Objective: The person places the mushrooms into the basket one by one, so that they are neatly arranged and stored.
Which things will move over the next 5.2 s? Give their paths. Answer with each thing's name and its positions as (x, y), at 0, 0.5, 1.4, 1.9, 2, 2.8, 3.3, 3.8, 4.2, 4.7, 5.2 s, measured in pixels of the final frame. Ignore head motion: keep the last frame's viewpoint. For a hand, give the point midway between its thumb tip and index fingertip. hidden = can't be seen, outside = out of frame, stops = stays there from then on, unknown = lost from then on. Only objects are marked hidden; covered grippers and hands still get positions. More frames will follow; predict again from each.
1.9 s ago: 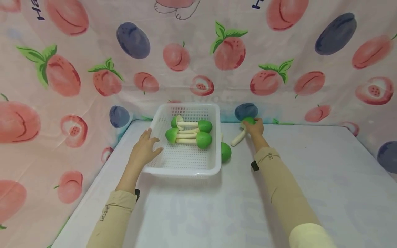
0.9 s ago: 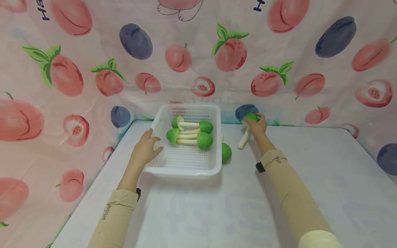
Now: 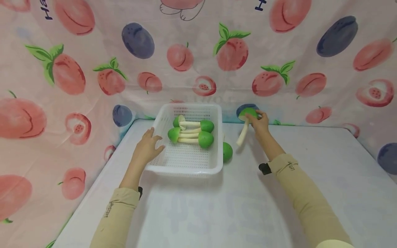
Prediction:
green-capped toy mushroom: (246, 123) (242, 123) (235, 128) (224, 128) (221, 129) (198, 131) (197, 134) (194, 137) (190, 137) (186, 138) (186, 139)
right hand: (252, 112) (247, 112) (238, 117) (225, 115) (221, 116) (190, 120) (186, 127) (186, 131) (180, 128) (176, 129) (177, 137)

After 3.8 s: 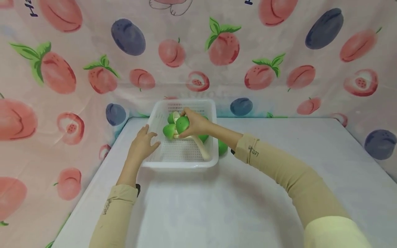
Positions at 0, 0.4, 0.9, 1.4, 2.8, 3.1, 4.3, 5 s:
green-capped toy mushroom: (189, 132) (184, 133) (181, 134) (181, 135) (167, 140) (167, 143) (164, 144) (168, 144)
left hand: (159, 139) (159, 139) (158, 139) (154, 135) (149, 133) stops
right hand: (181, 127) (174, 125) (171, 125) (172, 133) (165, 143) (166, 145) (163, 143) (167, 142)

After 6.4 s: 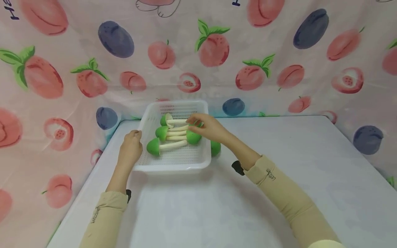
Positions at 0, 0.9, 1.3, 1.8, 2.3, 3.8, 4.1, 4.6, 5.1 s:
green-capped toy mushroom: (215, 147) (215, 147) (215, 145) (213, 143) (214, 143) (227, 135) (228, 134) (226, 132) (219, 135)
right hand: (189, 126) (216, 135) (213, 142) (209, 144) (210, 144) (231, 136) (233, 135) (231, 134) (225, 136)

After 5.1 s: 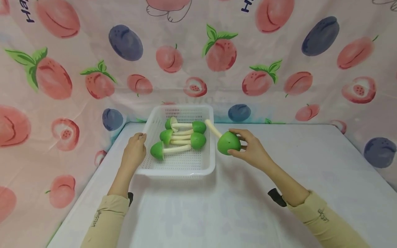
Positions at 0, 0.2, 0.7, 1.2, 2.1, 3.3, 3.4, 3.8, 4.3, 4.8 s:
green-capped toy mushroom: (224, 139) (220, 140) (206, 141) (194, 148) (184, 155) stops
right hand: (230, 141) (226, 141) (213, 142) (201, 147) (189, 152) (190, 156) (190, 156) (190, 156) (189, 155) (188, 151)

